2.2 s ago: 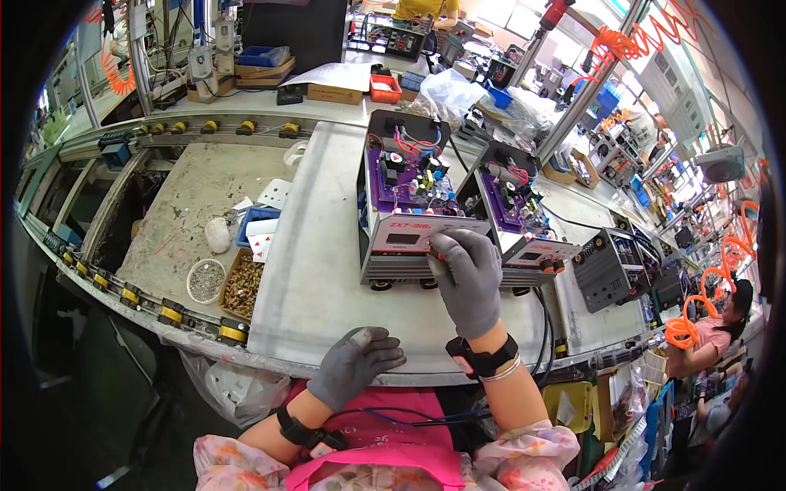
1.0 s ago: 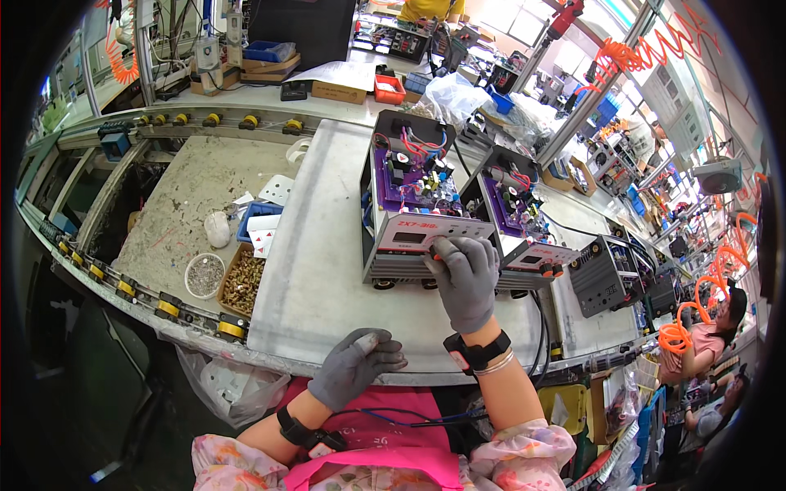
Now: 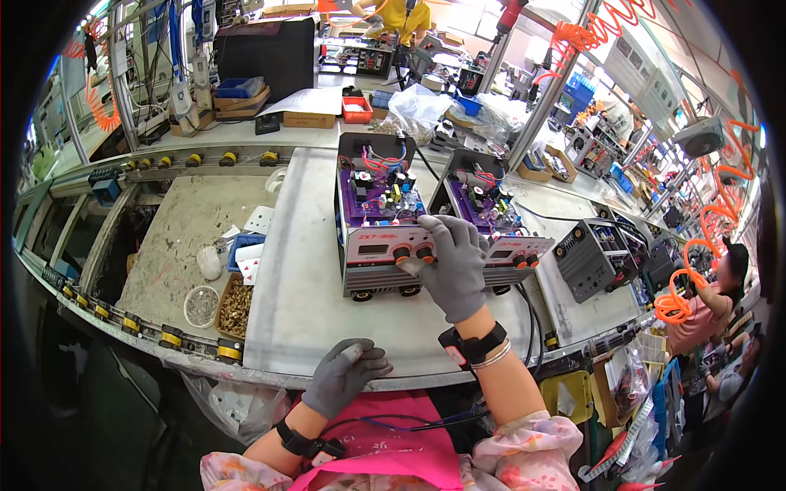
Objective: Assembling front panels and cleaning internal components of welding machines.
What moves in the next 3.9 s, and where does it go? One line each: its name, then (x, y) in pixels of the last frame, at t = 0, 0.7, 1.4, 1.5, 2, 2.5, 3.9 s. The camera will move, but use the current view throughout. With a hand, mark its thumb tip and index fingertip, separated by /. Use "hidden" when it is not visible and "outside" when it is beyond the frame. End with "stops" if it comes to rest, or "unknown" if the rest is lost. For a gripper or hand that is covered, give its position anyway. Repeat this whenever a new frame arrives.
welding machine with orange knobs: (384, 218) (384, 218) (384, 218) (384, 218) (384, 218) (384, 218) (232, 169)
welding machine with orange knobs: (491, 215) (491, 215) (491, 215) (491, 215) (491, 215) (491, 215) (304, 214)
black power cables with blue ends: (533, 329) (533, 329) (537, 331) (506, 332) (469, 287) (124, 248) (124, 248)
gray conveyor pallet: (332, 307) (332, 307) (332, 307) (332, 307) (332, 307) (418, 322) (290, 287)
left hand: (354, 350)/(369, 344) (377, 351)/(391, 343) (488, 389)/(492, 400) (452, 398)/(447, 396) (432, 249)/(452, 185) (362, 361)/(363, 329) (279, 368)/(270, 347)
right hand: (407, 263)/(426, 218) (524, 312)/(549, 292) (529, 299)/(523, 300) (516, 302)/(507, 304) (471, 293)/(473, 290) (490, 334)/(482, 333) (340, 325)/(343, 322)

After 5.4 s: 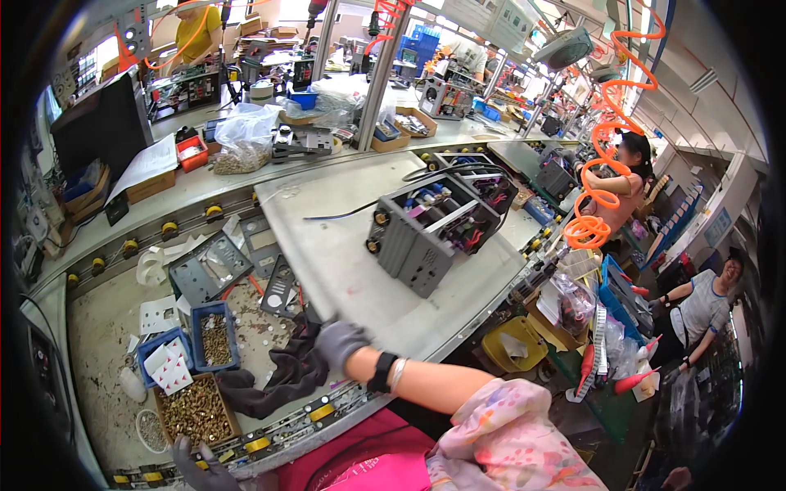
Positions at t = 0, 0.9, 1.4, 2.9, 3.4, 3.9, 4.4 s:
gray conveyor pallet: (375, 270) (227, 304) stops
open gray welding machine chassis: (430, 231) (306, 276) (307, 281) (300, 270) (296, 335) (283, 339) (328, 335)
open gray welding machine chassis: (476, 184) (396, 205) (396, 205) (385, 205) (340, 191) (333, 187) (278, 216)
black power cables with blue ends: (430, 178) (363, 197) (374, 340) (358, 427) stops
left hand: (207, 447)/(185, 439) (285, 360)/(255, 320) (160, 444)/(136, 431) (310, 318)/(292, 276) (349, 407)/(337, 363) (348, 407)/(339, 370) (357, 419)/(336, 368)
right hand: (323, 340)/(328, 328) (368, 206)/(364, 186) (420, 373)/(409, 364) (374, 203)/(368, 198) (345, 183)/(341, 177) (338, 174)/(332, 167) (305, 215)/(265, 207)

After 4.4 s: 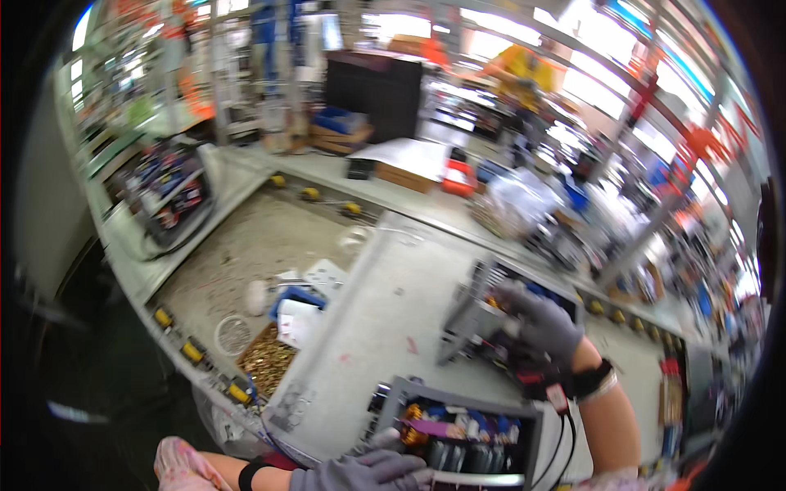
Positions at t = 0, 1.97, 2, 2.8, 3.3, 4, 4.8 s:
open gray welding machine chassis: (510, 322) (472, 330) (472, 330) (466, 326) (469, 322) (467, 328) (467, 328)
left hand: outside/(434, 476) (451, 367)/(492, 357) (450, 368)/(493, 359) (481, 364)/(485, 327) (472, 353)/(489, 325) (340, 419)/(346, 392) (342, 455)/(344, 418)
right hand: (525, 329)/(500, 294) (502, 485)/(517, 468) (502, 485)/(518, 468) (500, 486)/(517, 468) (496, 483)/(511, 466) outside unknown

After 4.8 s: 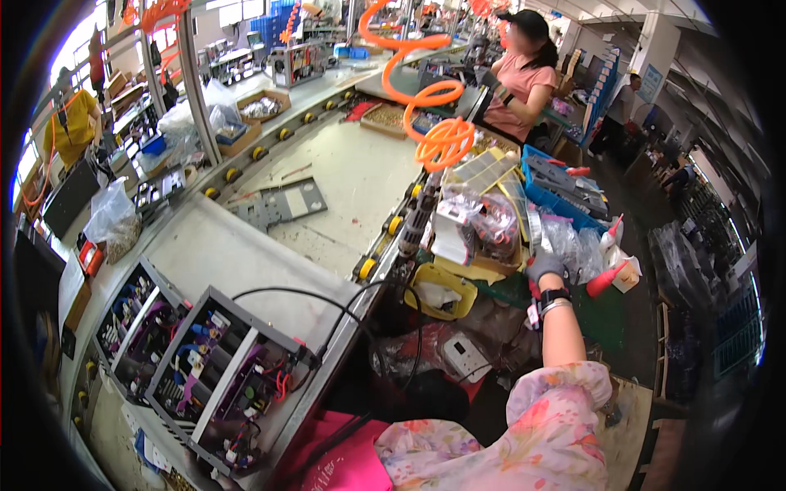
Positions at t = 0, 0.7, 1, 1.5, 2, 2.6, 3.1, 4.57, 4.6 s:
red squeeze bottle: (534, 276) (542, 276) (542, 257) (53, 305) (67, 316) (68, 262) (152, 261) (125, 351) (127, 352)
left hand: (217, 469)/(189, 454) (220, 479)/(193, 461) (209, 472)/(187, 453) (144, 416)/(134, 403) (165, 411)/(154, 401) (169, 411)/(151, 400) (165, 413)/(171, 413) (165, 403)/(147, 388) (165, 403)/(148, 388)
right hand: (525, 269)/(537, 256) (534, 253)/(538, 253) (558, 241)/(547, 226) (88, 284)/(76, 243) (86, 321)/(74, 296) (102, 231)/(97, 198) (178, 259)/(173, 229) (157, 352)/(123, 340) (160, 353)/(125, 342)

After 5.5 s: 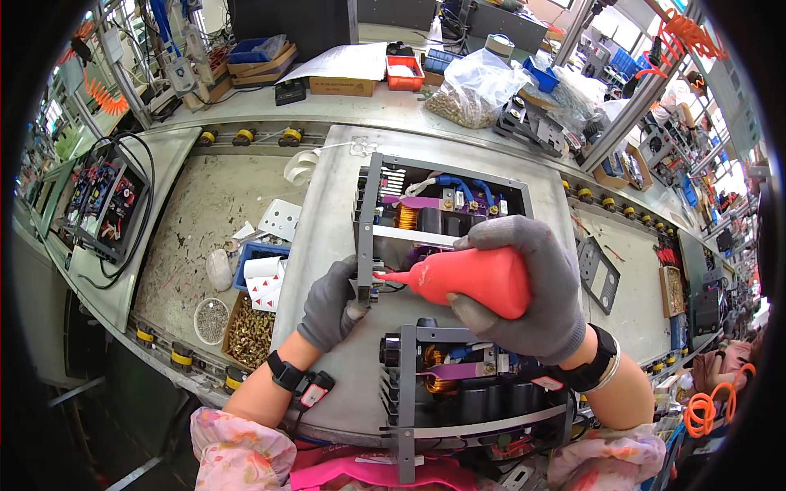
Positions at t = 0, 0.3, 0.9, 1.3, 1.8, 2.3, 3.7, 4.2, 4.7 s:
open gray welding machine chassis: (442, 223) (442, 223) (445, 226) (444, 223) (446, 222) (449, 219) (439, 171) stops
red squeeze bottle: (470, 280) (469, 289) (510, 219) (493, 222) (526, 232) (508, 249) (663, 356) (624, 419) (612, 417)
left hand: (372, 310)/(364, 260) (372, 306)/(360, 261) (369, 202)/(360, 215) (368, 203)/(365, 214) (369, 204)/(359, 222) (375, 206)/(361, 216) (158, 321)/(135, 315) (153, 314)/(135, 307) (132, 296)/(116, 297)
right hand: (457, 293)/(477, 238) (454, 307)/(479, 249) (490, 236)/(527, 181) (473, 237)/(505, 181) (504, 243)/(552, 195) (489, 261)/(534, 210) (675, 397)/(701, 332) (647, 472)/(670, 392) (637, 462)/(637, 404)

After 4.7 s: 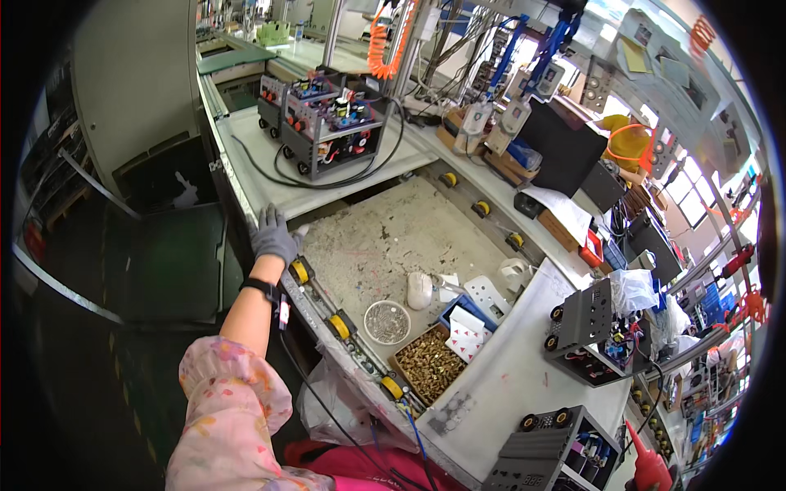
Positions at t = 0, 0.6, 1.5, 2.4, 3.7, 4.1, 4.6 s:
gray conveyor pallet: (325, 178) (329, 157) stops
open gray welding machine chassis: (555, 454) (555, 454) (555, 454) (541, 468) (497, 449) (549, 450) (550, 451)
red squeeze bottle: (651, 469) (640, 468) (676, 447) (647, 434) (599, 389) (648, 490) (584, 477)
left hand: (303, 227)/(278, 207) (300, 231)/(275, 211) (440, 385)/(452, 352) outside/(494, 471) (415, 485)/(427, 455) (487, 482)/(494, 455) outside/(488, 453)
right hand: (660, 487)/(660, 466) outside/(647, 484) (681, 459)/(691, 443) (655, 440)/(657, 429) (589, 399)/(612, 383) outside (567, 480)/(603, 480)

